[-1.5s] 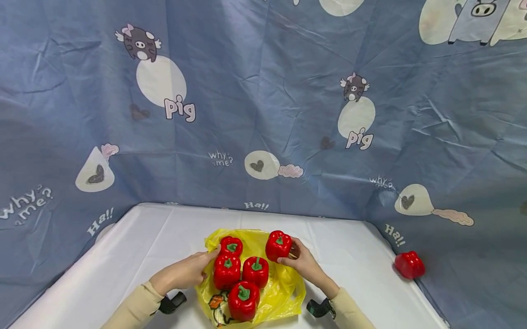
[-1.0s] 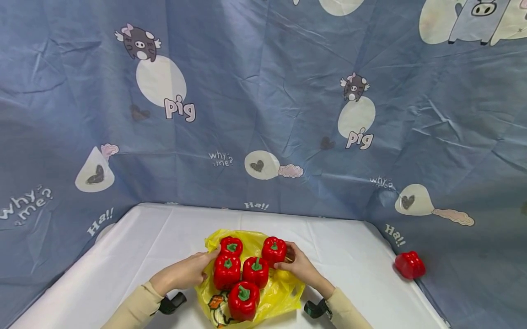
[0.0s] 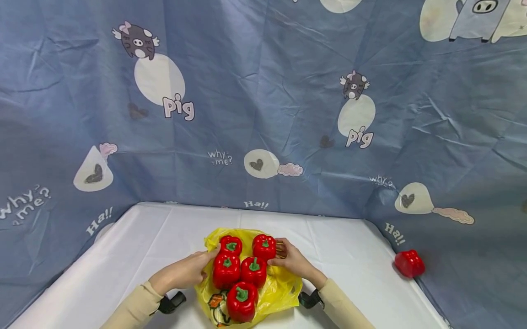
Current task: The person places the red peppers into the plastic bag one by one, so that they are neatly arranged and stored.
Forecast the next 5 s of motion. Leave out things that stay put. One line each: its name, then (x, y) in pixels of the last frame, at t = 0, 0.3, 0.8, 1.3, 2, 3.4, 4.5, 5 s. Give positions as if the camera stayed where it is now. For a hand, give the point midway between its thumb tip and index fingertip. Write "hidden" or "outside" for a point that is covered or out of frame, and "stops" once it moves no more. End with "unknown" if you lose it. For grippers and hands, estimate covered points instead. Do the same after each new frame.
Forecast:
left hand: (207, 262) (208, 261) (208, 251) stops
right hand: (265, 250) (261, 249) (259, 249) (258, 249) (264, 249) (296, 245) (348, 235) (379, 235)

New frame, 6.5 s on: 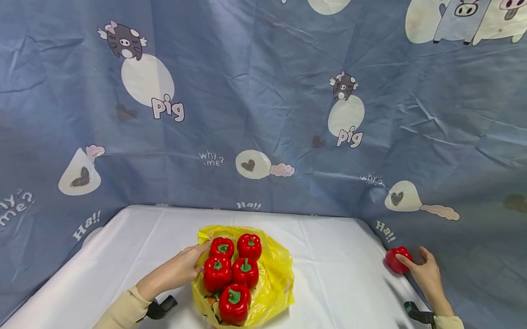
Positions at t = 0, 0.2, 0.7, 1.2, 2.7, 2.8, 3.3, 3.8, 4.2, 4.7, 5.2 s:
right hand: (406, 250) (404, 254) (402, 256) (401, 261) (402, 257) (403, 256) (401, 257) (400, 255) (402, 254) (400, 254) (394, 256)

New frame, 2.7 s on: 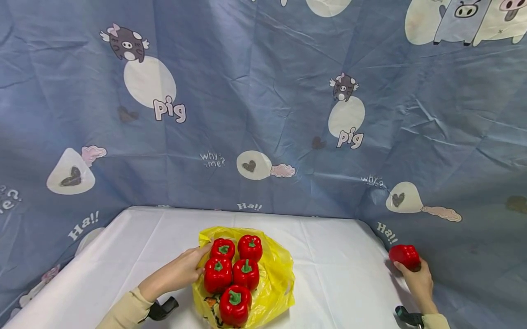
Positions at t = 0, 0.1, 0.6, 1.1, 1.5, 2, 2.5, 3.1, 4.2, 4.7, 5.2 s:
red bell pepper: (404, 258) (404, 257) (401, 253) (402, 256) (401, 255) (400, 260) (395, 262) (393, 261) (379, 251) (362, 246) (349, 243)
right hand: (404, 259) (404, 258) (402, 258) (402, 257) (404, 256) (401, 255) (395, 258) (392, 261) (376, 249) (360, 244) (347, 241)

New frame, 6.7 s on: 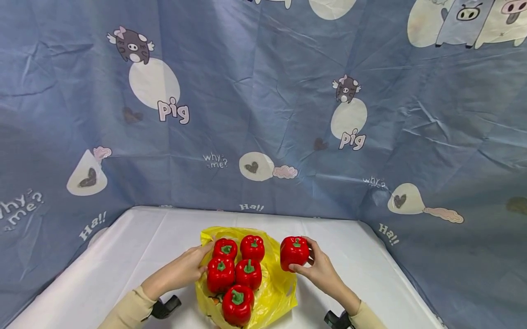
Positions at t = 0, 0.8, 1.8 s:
red bell pepper: (295, 253) (283, 264) (276, 277)
right hand: (290, 250) (277, 261) (270, 275)

